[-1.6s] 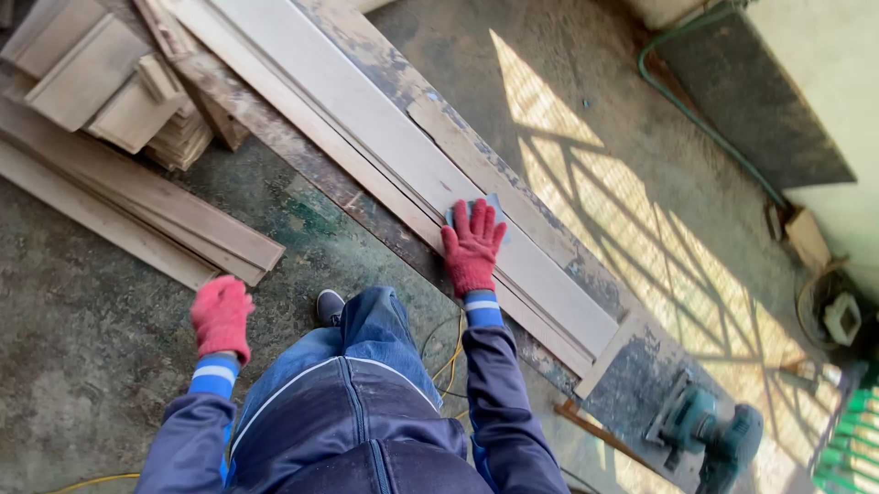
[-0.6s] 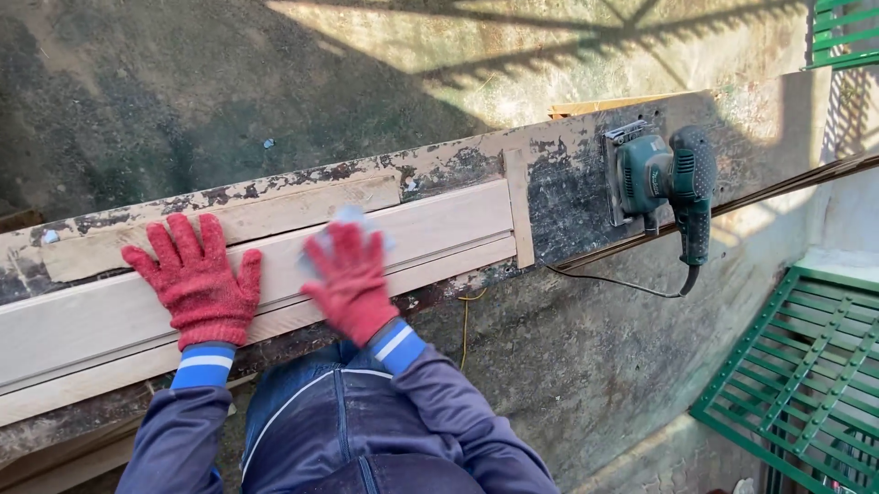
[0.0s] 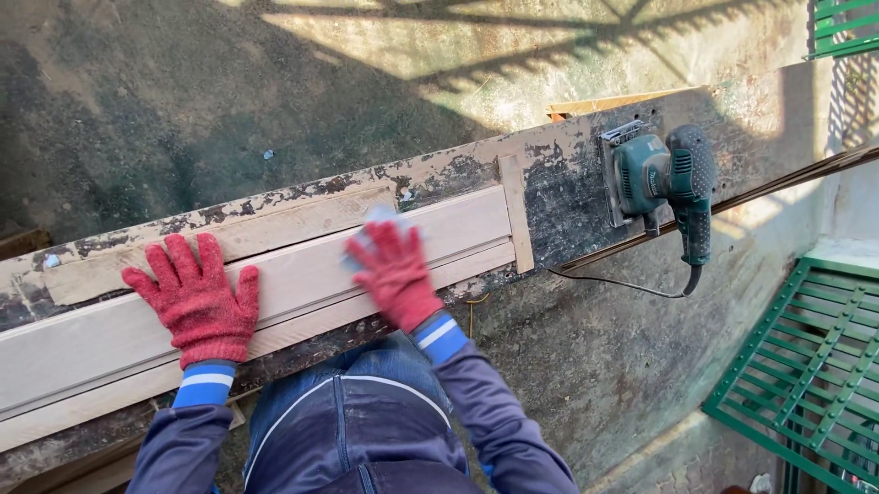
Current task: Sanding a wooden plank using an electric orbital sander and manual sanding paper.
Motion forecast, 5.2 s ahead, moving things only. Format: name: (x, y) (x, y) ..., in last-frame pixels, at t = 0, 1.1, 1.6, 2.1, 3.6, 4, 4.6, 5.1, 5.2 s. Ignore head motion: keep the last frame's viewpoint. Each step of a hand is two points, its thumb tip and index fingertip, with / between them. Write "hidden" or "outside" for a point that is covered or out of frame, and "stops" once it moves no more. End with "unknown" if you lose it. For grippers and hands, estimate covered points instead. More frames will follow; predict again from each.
blue sandpaper piece: (378, 237) (444, 270) (478, 258) (485, 267) (9, 357) outside outside outside outside
left hand: (253, 266)/(201, 228) (254, 270)/(204, 232) (252, 271)/(202, 235) (251, 271)/(200, 236) outside outside outside outside outside
right hand: (348, 276)/(347, 236) (415, 302)/(423, 263) (451, 290)/(456, 254) (456, 276)/(474, 248) (16, 416)/outside outside outside outside outside

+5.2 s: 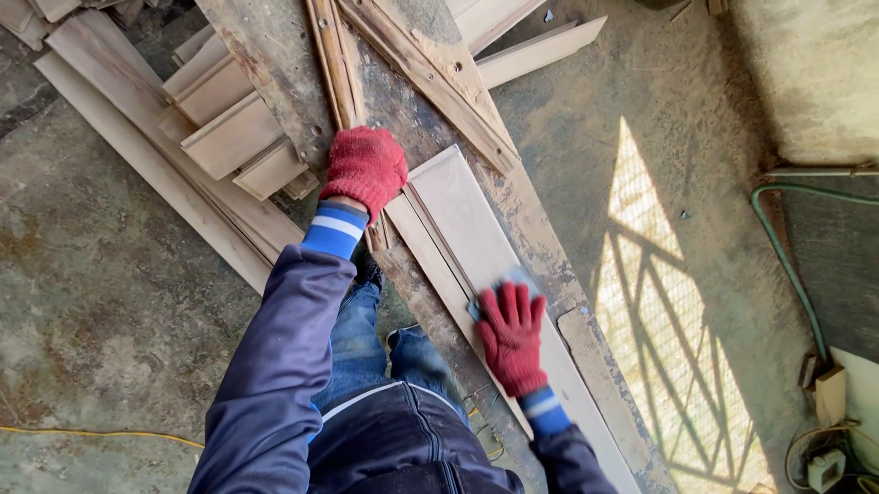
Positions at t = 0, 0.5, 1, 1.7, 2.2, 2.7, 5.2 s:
long pale grooved wooden plank: (529, 333) (529, 333) (529, 333) (519, 359) (530, 374) (558, 397) hidden
blue sandpaper piece: (504, 294) (452, 175) (451, 166) (566, 385) (533, 323) (585, 360) (644, 486)
left hand: (399, 168)/(397, 169) (399, 159)/(393, 157) (395, 158)/(390, 158) (441, 160)/(413, 166) (424, 120)/(433, 153) (515, 216)/(501, 186) unknown
right hand: (475, 325)/(482, 291) (418, 210)/(429, 172) (415, 195)/(419, 159) (538, 389)/(561, 371) (483, 339)/(509, 308) (527, 366)/(569, 343) (615, 475)/(642, 461)

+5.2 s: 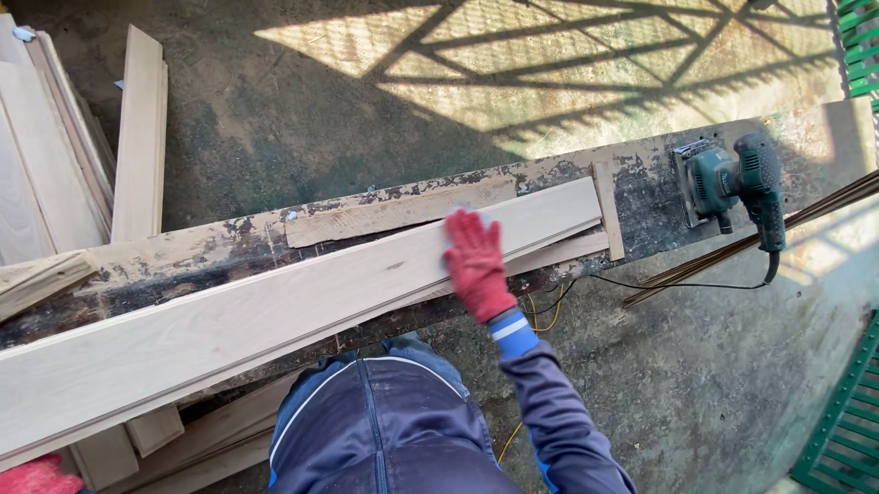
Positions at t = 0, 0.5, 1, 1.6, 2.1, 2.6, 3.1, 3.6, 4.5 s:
long pale grooved wooden plank: hidden hidden (308, 286) (305, 293) (282, 301) (262, 318) (223, 299) (336, 287) (332, 286)
blue sandpaper piece: (467, 222) (422, 237) (367, 254) (101, 330) (317, 283) (105, 355) (379, 262) (486, 223) (489, 230)
right hand: (440, 250)/(444, 213) (483, 231)/(492, 202) (343, 301)/(338, 252) (92, 399)/(58, 335) (313, 323)/(296, 276) (116, 428)/(73, 367) (381, 284)/(361, 251) (462, 247)/(466, 209) (473, 247)/(478, 211)

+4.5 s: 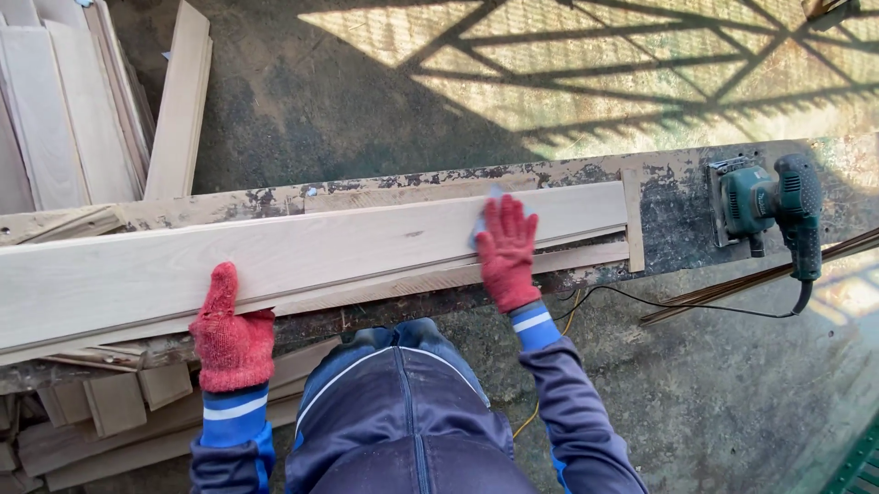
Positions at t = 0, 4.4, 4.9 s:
blue sandpaper piece: (493, 218) (571, 206) (555, 220)
right hand: (475, 234)/(485, 199) (563, 214)/(580, 198) (555, 215)/(575, 207)

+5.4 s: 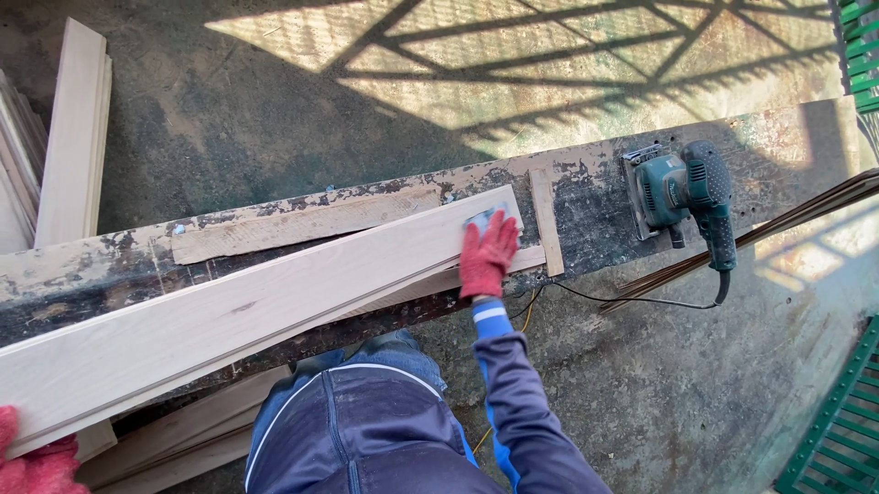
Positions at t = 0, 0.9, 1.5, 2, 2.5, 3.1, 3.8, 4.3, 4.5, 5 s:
long pale grooved wooden plank: (254, 305) (246, 334) (230, 333) (246, 318) (284, 301) (292, 303) stops
blue sandpaper piece: (483, 222) (466, 213) (449, 211) (402, 232) (478, 195) (400, 235) (499, 216) (490, 224) (490, 223) (471, 236)
left hand: (11, 418)/(37, 392) (114, 400)/(122, 391) (74, 409)/(94, 405) (268, 286)/(226, 265) (311, 270)/(266, 245) stops
right hand: (472, 222)/(503, 210) (450, 230)/(468, 199) (434, 226)/(455, 196) (374, 256)/(394, 222) (442, 220)/(464, 188) (388, 259)/(395, 220) (481, 238)/(484, 206) (481, 241)/(489, 189) (484, 236)/(495, 198) (477, 228)/(476, 219)

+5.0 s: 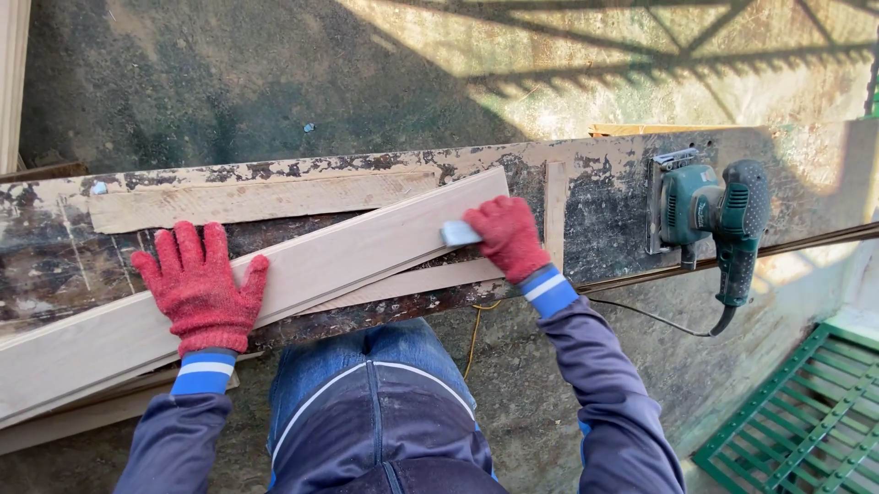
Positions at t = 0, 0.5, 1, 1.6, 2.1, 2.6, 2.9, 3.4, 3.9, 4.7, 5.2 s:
long pale grooved wooden plank: (233, 296) (245, 289) (254, 295) (245, 293) (207, 308) (191, 312) (170, 327) (93, 353) (55, 362) (59, 358) (176, 323)
blue sandpaper piece: (461, 233) (474, 238) (491, 235) (530, 233) (331, 281) (303, 288) (461, 210) (312, 279) (53, 368) (351, 243) (323, 257)
left hand: (262, 256)/(206, 224) (262, 254)/(206, 222) (259, 259)/(205, 227) (258, 260)/(203, 228) (254, 261)/(199, 228) (252, 258)/(206, 230) (241, 259)/(208, 231) (155, 293)/(104, 260) outside outside (2, 334)/outside
right hand: (470, 225)/(470, 214) (481, 229)/(480, 223) (497, 225)/(499, 221) (525, 228)/(542, 200) (320, 276)/(319, 228) (299, 281)/(306, 229) (444, 197)/(481, 166) (295, 268)/(311, 222) (57, 350)/(41, 298) (337, 237)/(384, 210) (315, 248)/(334, 204)

